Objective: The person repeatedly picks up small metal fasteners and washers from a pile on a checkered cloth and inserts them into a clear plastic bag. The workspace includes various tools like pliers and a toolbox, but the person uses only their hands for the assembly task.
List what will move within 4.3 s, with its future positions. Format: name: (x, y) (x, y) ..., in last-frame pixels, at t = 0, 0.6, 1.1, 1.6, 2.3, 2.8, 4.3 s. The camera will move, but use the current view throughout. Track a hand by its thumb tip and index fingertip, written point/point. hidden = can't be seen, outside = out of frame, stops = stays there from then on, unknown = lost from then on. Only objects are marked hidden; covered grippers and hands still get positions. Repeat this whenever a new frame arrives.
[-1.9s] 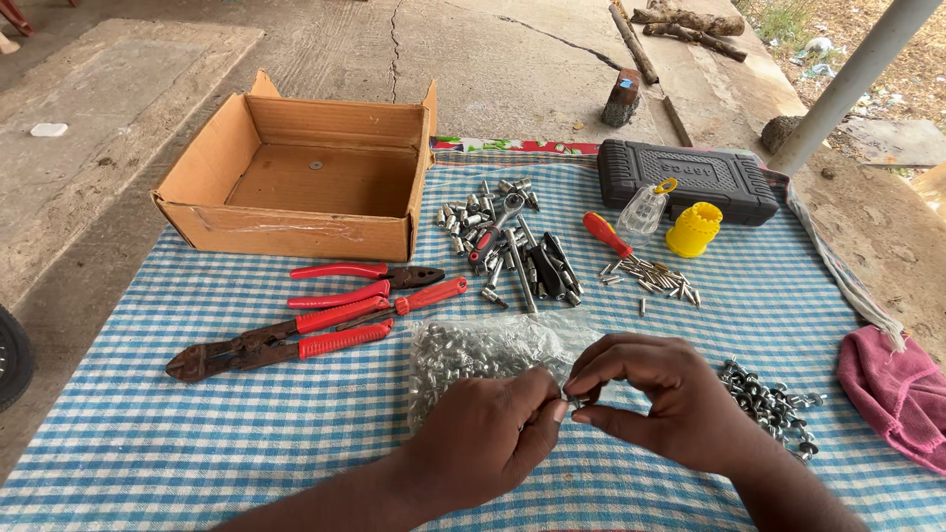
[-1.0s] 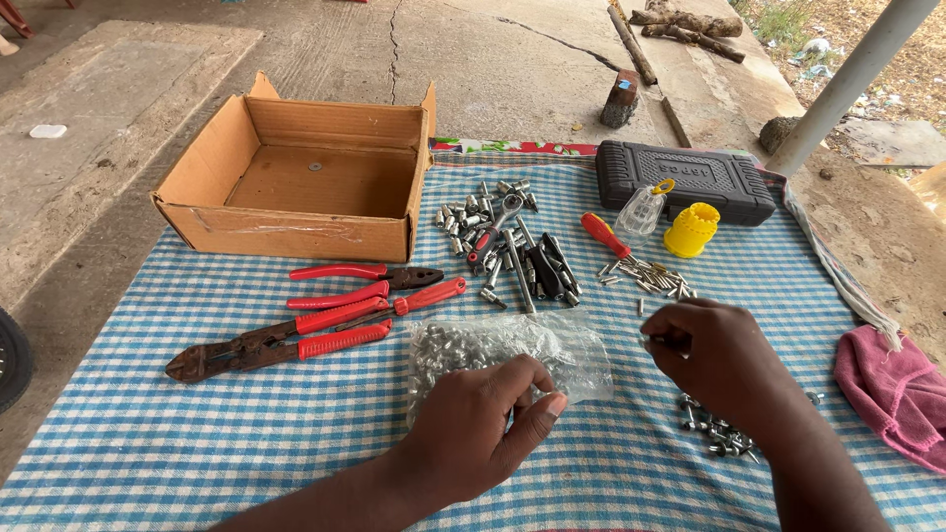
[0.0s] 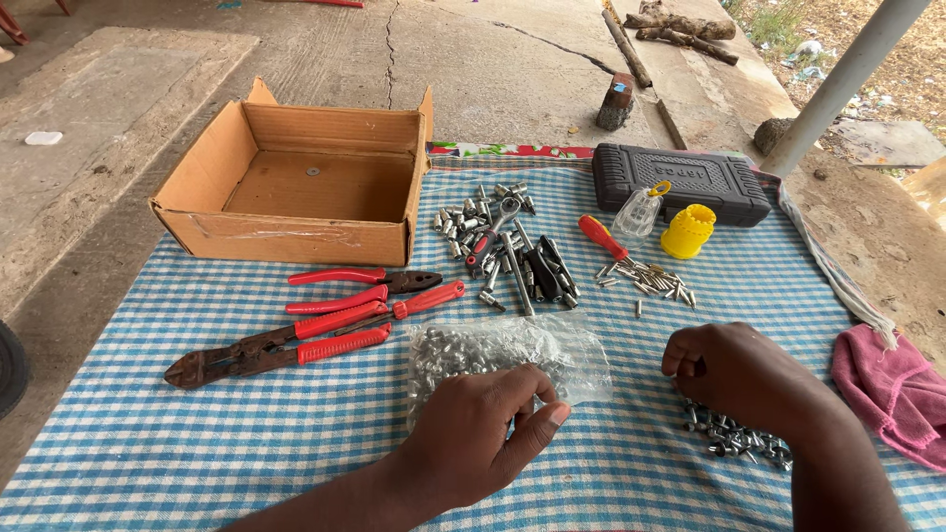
small metal screw with washer: hidden (572, 401) (558, 390) (555, 389) (557, 385) (558, 401) (547, 389)
left hand: (564, 415)/(545, 413) (572, 434)/(554, 404) (568, 415)/(550, 397) (554, 400)/(550, 386) (550, 396)/(548, 392) (552, 406)/(549, 412) (546, 406)/(538, 403)
right hand: (674, 381)/(671, 370) (587, 395)/(590, 383) (570, 398)/(568, 382) (573, 400)/(566, 382) (566, 401)/(567, 376) (576, 420)/(571, 401) (558, 405)/(559, 391)

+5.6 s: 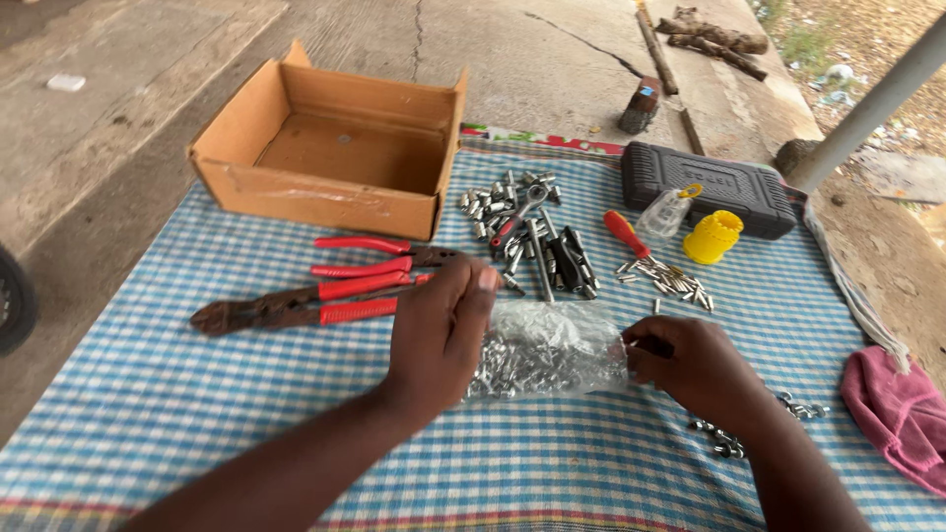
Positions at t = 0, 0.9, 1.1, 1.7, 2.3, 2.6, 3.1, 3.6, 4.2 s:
clear plastic bag of screws: (544, 349) (513, 355) (492, 339) (315, 335) (302, 333) (363, 318) (534, 351) (558, 341) (585, 323)
left hand: (489, 276)/(488, 300) (434, 230)/(455, 261) (391, 217)/(433, 245) (311, 174)/(377, 210) (324, 169)/(383, 209) (322, 169)/(381, 208) (541, 383)/(538, 287) (490, 408)/(545, 291) (614, 490)/(628, 440)
right hand: (620, 351)/(624, 343) (615, 373)/(588, 318) (596, 347)/(577, 288) (421, 284)/(415, 224) (429, 286)/(415, 235) (509, 252)/(494, 217) (638, 350)/(599, 304) (634, 374)/(599, 325) (718, 394)/(727, 392)

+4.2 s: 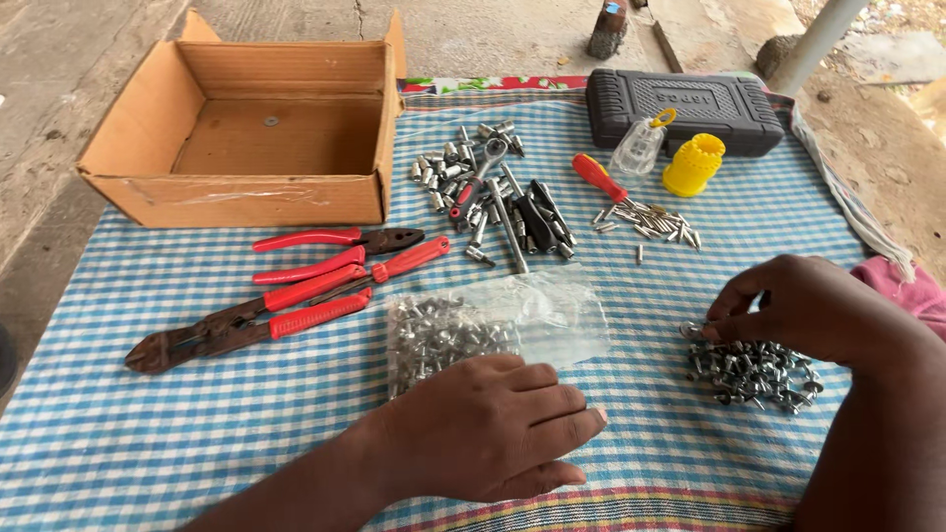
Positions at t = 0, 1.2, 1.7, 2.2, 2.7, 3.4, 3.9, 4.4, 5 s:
small metal screw with washer: (695, 331) (560, 361) (617, 282) hidden hidden hidden hidden hidden hidden
small metal screw with washer: hidden hidden hidden hidden (663, 302) (564, 384) (561, 359) (566, 355) (619, 274)
left hand: (583, 484)/(595, 422) (552, 389)/(542, 355) (513, 333)/(495, 296) (530, 356)/(518, 323) (539, 371)/(528, 339) (564, 414)/(555, 375) (558, 388)/(538, 359) (550, 388)/(541, 352) (524, 350)/(507, 300)
right hand: (703, 337)/(714, 332) (587, 373)/(572, 353) (631, 289)/(625, 271) (668, 320)/(681, 301) (673, 315)/(665, 303) (588, 382)/(557, 320) (586, 364)/(576, 346) (592, 362)/(581, 342) (624, 288)/(632, 272)

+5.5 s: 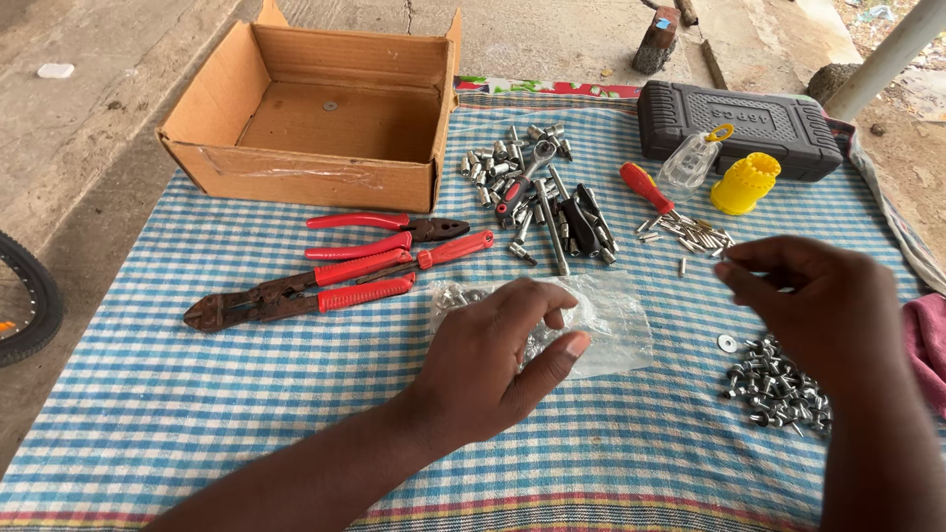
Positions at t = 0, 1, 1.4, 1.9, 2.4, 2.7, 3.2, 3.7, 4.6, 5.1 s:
small metal screw with washer: hidden (642, 351) (603, 352) (601, 346) (649, 279) hidden hidden hidden hidden hidden
left hand: (580, 343)/(568, 305) (607, 380)/(595, 335) (603, 377)/(597, 344) (601, 366)/(583, 350) (565, 320)/(550, 327) (558, 307)/(543, 316) (569, 321)/(555, 332) (589, 344)/(571, 343) (614, 369)/(605, 337) (605, 367)/(593, 356)
right hand: (722, 279)/(735, 260) (673, 353)/(665, 341) (629, 359)/(620, 338) (614, 365)/(615, 339) (660, 301)/(660, 278) (639, 312)/(633, 290) (758, 311)/(781, 309) (702, 297)/(716, 294) (624, 344)/(625, 329) (616, 368)/(618, 342)

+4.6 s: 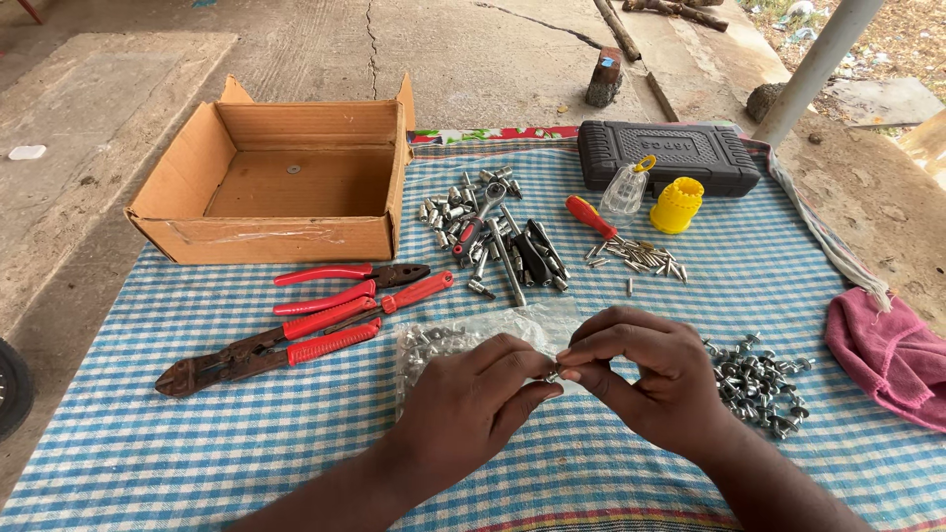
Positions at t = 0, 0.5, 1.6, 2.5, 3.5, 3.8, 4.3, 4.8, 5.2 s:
small metal screw with washer: (554, 372) (555, 381) (629, 344) hidden hidden hidden hidden hidden hidden
small metal screw with washer: hidden hidden hidden (639, 318) (555, 382) (556, 386) hidden hidden hidden
left hand: (559, 397)/(547, 366) (548, 396)/(539, 386) (506, 350)/(499, 362) (521, 355)/(502, 359) (548, 398)/(542, 382) (548, 397)/(541, 390) (542, 384)/(531, 369) (542, 383)/(530, 376) (546, 388)/(532, 379)
right hand: (569, 371)/(566, 357) (561, 395)/(561, 370) (628, 318)/(626, 295) (619, 333)/(628, 320) (568, 404)/(572, 379) (570, 402)/(572, 377) (610, 350)/(600, 322) (670, 370)/(677, 350) (670, 333)/(663, 319)

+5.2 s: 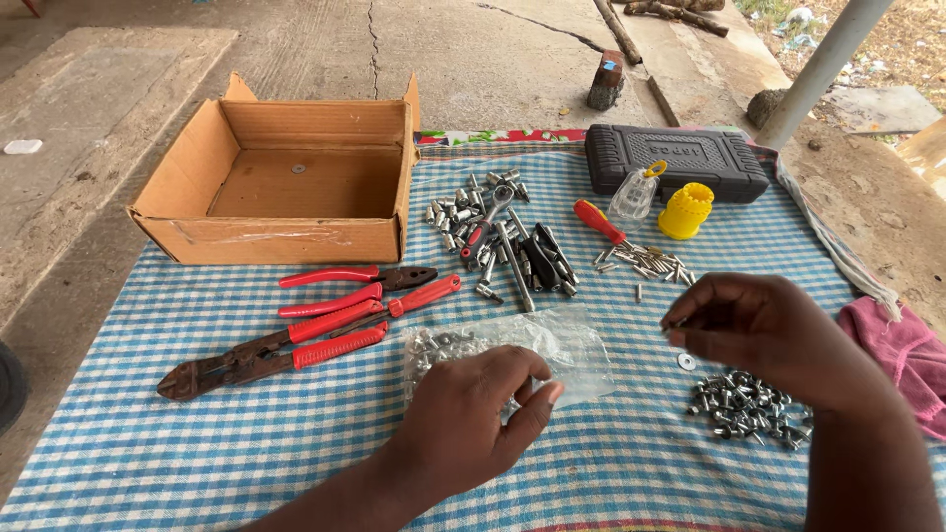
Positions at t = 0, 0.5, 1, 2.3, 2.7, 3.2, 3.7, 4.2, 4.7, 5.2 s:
small metal screw with washer: (667, 330) (580, 385) (566, 392) (556, 385) (630, 324) hidden hidden hidden hidden hidden
small metal screw with washer: hidden hidden hidden hidden hidden hidden (660, 309) (570, 393) stops
left hand: (557, 394)/(542, 385) (572, 422)/(554, 377) (568, 417)/(549, 389) (548, 382)/(527, 395) (517, 359)/(501, 377) (527, 368)/(503, 387) (548, 382)/(526, 382) (565, 413)/(560, 379) (563, 406)/(552, 388) (563, 407)/(546, 402)
right hand: (678, 339)/(671, 325) (597, 402)/(588, 381) (589, 405)/(578, 375) (573, 396)/(575, 377) (628, 330)/(637, 317) (684, 320)/(701, 305) (662, 326)/(659, 313) (580, 412)/(579, 379) stops

